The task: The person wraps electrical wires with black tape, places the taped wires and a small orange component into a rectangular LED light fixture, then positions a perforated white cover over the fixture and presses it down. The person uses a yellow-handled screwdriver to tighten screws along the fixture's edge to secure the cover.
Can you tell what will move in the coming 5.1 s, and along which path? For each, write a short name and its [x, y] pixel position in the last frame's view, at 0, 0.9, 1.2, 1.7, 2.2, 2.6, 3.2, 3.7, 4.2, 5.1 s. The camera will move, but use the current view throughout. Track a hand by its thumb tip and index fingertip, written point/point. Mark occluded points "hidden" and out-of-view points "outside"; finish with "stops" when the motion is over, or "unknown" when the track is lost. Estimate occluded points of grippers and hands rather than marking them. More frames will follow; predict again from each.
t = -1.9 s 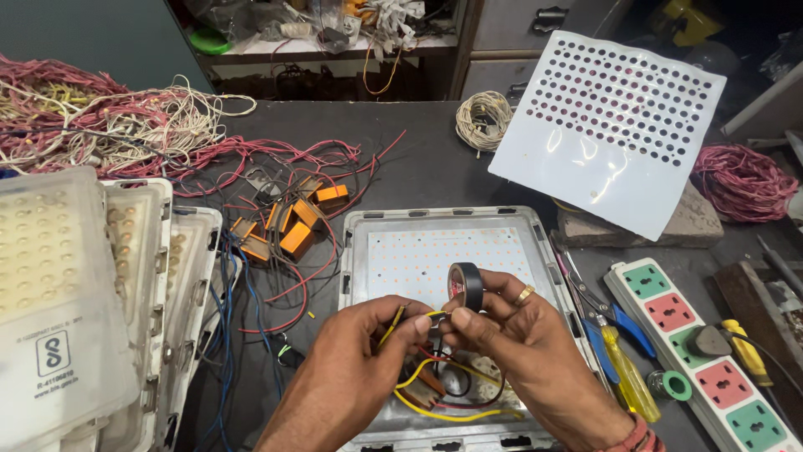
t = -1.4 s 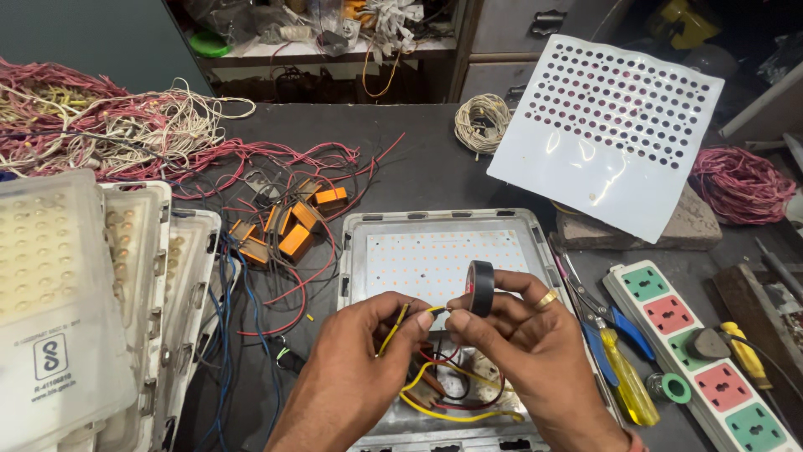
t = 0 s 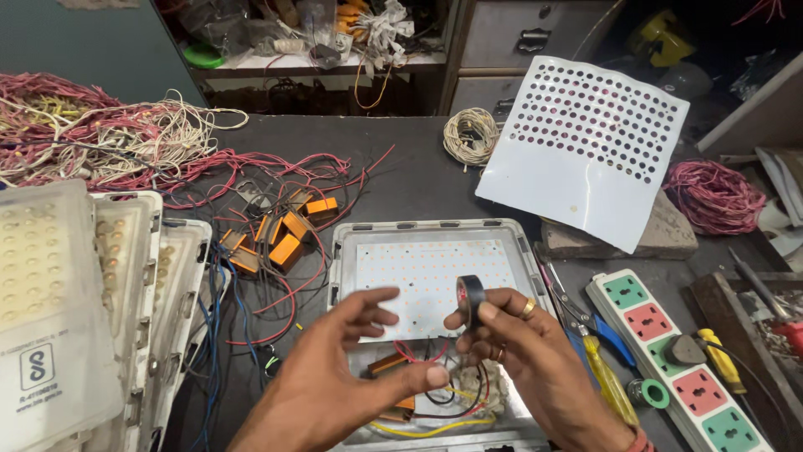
black electrical tape roll: [469, 303] [445, 312] [440, 309] [444, 313] [456, 314] [456, 320] [454, 318] [456, 309] [455, 315] [445, 320]
left hand: [425, 372]/[393, 301] [444, 357]/[437, 335] [444, 337]/[430, 325] [439, 352]/[437, 329] [431, 326]/[430, 306] [429, 327]/[427, 315] [426, 330]/[425, 321] [431, 323]/[430, 304] [436, 333]/[420, 328] [408, 301]/[403, 300]
right hand: [493, 309]/[469, 316] [467, 340]/[447, 323] [458, 354]/[443, 339] [463, 352]/[456, 327] [457, 346]/[452, 321] [458, 353]/[451, 326] [458, 352]/[449, 331] [460, 342]/[452, 317] [455, 354]/[447, 332] [451, 357]/[453, 355]

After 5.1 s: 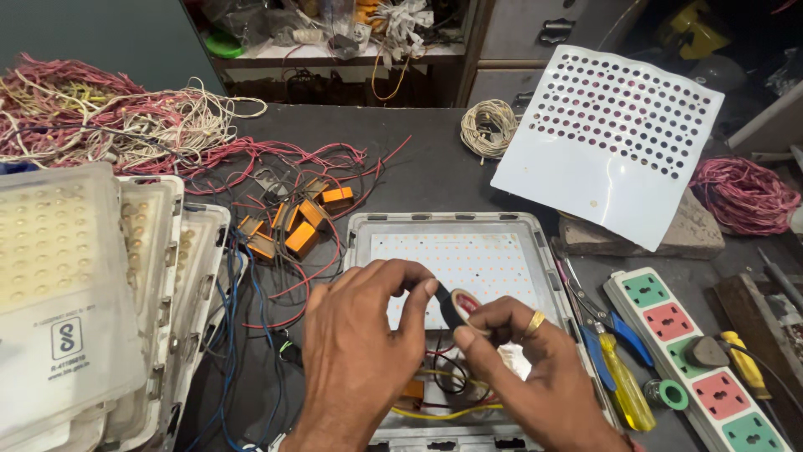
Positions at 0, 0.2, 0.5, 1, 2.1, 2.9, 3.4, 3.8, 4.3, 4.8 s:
black electrical tape roll: [460, 309] [472, 316] [475, 335] [447, 340] [457, 350] [494, 340] [485, 330] [479, 333] [466, 333] [470, 337]
yellow wires with small orange component: [430, 390] [430, 390] [430, 390] [430, 390] [405, 370] [425, 367] [425, 358] [422, 357] [423, 356] [429, 355]
left hand: [426, 287]/[420, 286] [433, 301]/[430, 295] [453, 329]/[453, 318] [352, 359]/[315, 333] [408, 330]/[402, 304] [437, 342]/[433, 331] [436, 323]/[432, 326] [432, 324]/[424, 318] [435, 314]/[433, 310] [445, 319]/[444, 317]
right hand: [467, 345]/[468, 343] [457, 338]/[478, 347] [480, 343]/[480, 318] [453, 344]/[452, 357] [454, 321]/[435, 324] [493, 295]/[476, 302] [466, 313]/[457, 314] [459, 318]/[449, 313] [462, 315]/[449, 314] [476, 299]/[455, 308]

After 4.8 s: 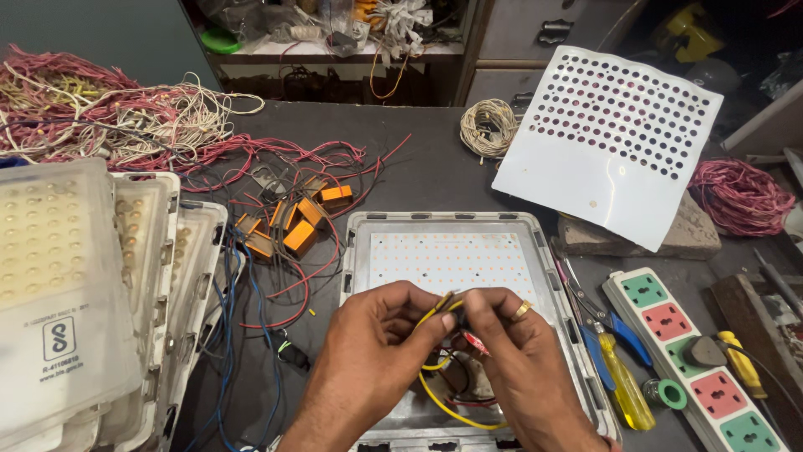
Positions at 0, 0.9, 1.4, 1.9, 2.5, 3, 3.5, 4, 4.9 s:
black electrical tape roll: [473, 339] [475, 337] [477, 338] [486, 334] [482, 285] [458, 309] [485, 301] [466, 289] [484, 282]
left hand: [449, 321]/[448, 318] [449, 321]/[439, 310] [450, 317]/[448, 308] [448, 309]/[449, 300] [456, 326]/[452, 321] [439, 292]/[432, 296] [431, 314]/[427, 306] [448, 301]/[439, 296] [447, 325]/[452, 311]
right hand: [479, 301]/[458, 309] [481, 322]/[467, 312] [473, 304]/[463, 310] [508, 287]/[478, 315] [522, 296]/[471, 279] [472, 316]/[456, 330] [522, 285]/[478, 299] [472, 319]/[449, 301] [537, 285]/[483, 276]

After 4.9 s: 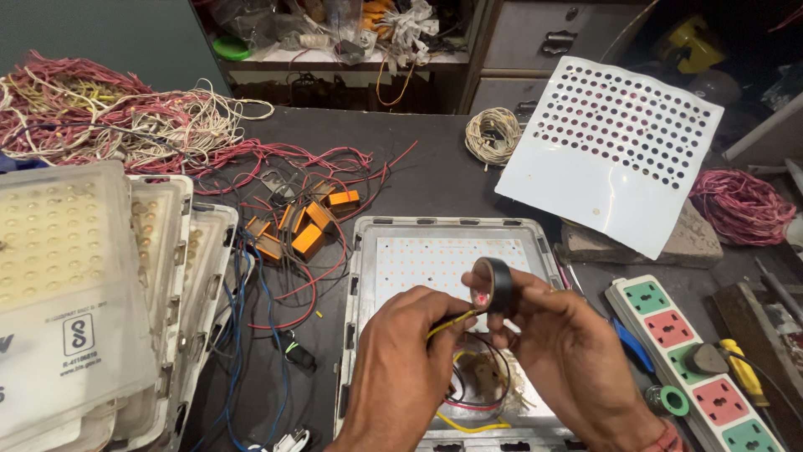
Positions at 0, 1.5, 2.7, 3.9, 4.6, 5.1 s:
black electrical tape roll: [492, 286] [467, 309] [468, 306] [470, 303] [478, 316] [501, 347]
yellow wires with small orange component: [454, 358] [451, 350] [449, 361] [447, 361] [457, 364] [452, 317]
left hand: [456, 327]/[461, 314] [445, 294]/[439, 289] [448, 294]/[446, 278] [447, 311]/[423, 297] [453, 301]/[448, 304] [464, 305]/[462, 311]
right hand: [544, 290]/[491, 281] [481, 316]/[468, 311] [481, 329]/[472, 326] [478, 336]/[470, 313] [474, 324]/[478, 327] [471, 342]/[485, 325]

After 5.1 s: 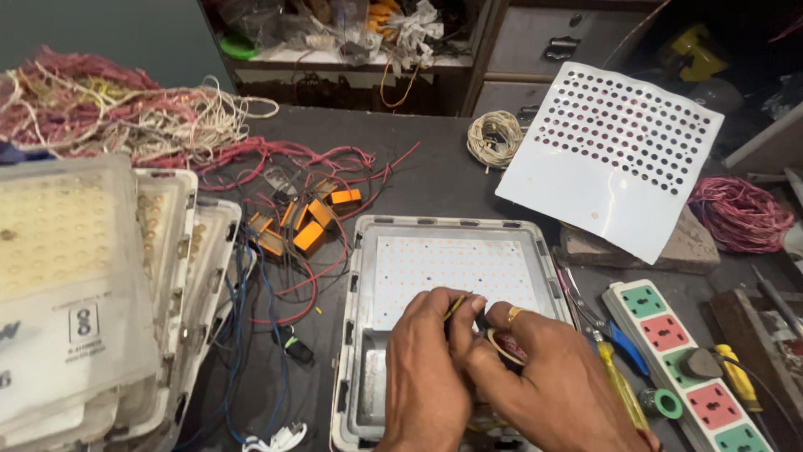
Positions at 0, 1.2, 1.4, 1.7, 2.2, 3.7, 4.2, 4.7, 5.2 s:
black electrical tape roll: [504, 345] [554, 321] [563, 316] [548, 326] hidden [556, 317] [527, 338] [553, 321] [559, 323]
yellow wires with small orange component: [457, 314] [434, 324] [447, 367] [453, 365] [465, 365] [485, 357] [483, 356] [471, 363] [470, 360]
left hand: [469, 302]/[467, 308] [463, 304]/[455, 299] [464, 311]/[454, 302] [478, 314]/[462, 310] [485, 329]/[474, 312] [477, 330]/[476, 304] [481, 308]/[480, 311] [478, 315]/[473, 309] [478, 316]/[480, 309]
right hand: [475, 339]/[489, 323] [447, 340]/[451, 314] [514, 301]/[515, 301] [498, 320]/[493, 325] [507, 312]/[499, 325] [504, 313]/[497, 302] [493, 318]/[504, 303] [508, 316]/[498, 311] [567, 293]/[557, 299]

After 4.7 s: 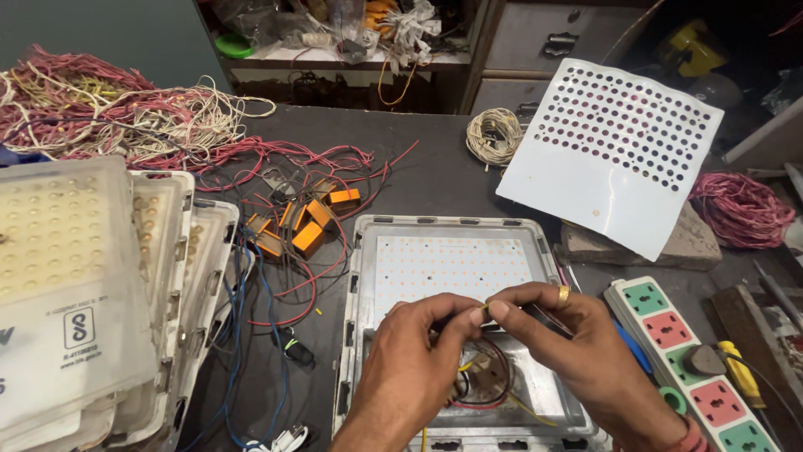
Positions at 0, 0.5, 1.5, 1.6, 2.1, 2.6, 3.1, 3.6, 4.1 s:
black electrical tape roll: [547, 321] [553, 323] [480, 288] [482, 287] [475, 295] [480, 303] [473, 306] [480, 299] [480, 310]
yellow wires with small orange component: [465, 365] [465, 362] [462, 359] [462, 357] [456, 343] [456, 349] [458, 352] [457, 359] [449, 358]
left hand: [472, 316]/[467, 311] [472, 317]/[474, 310] [481, 308]/[472, 291] [472, 313]/[463, 280] [450, 280]/[444, 283] [455, 298]/[453, 292] [452, 302]/[444, 296] [467, 310]/[452, 271] [460, 303]/[458, 305]
right hand: [502, 317]/[492, 312] [561, 293]/[551, 299] [501, 315]/[480, 313] [500, 316]/[479, 312] [497, 318]/[479, 316] [489, 327]/[477, 320] [489, 330]/[476, 327] [498, 318]/[478, 317] [495, 328]/[485, 338]

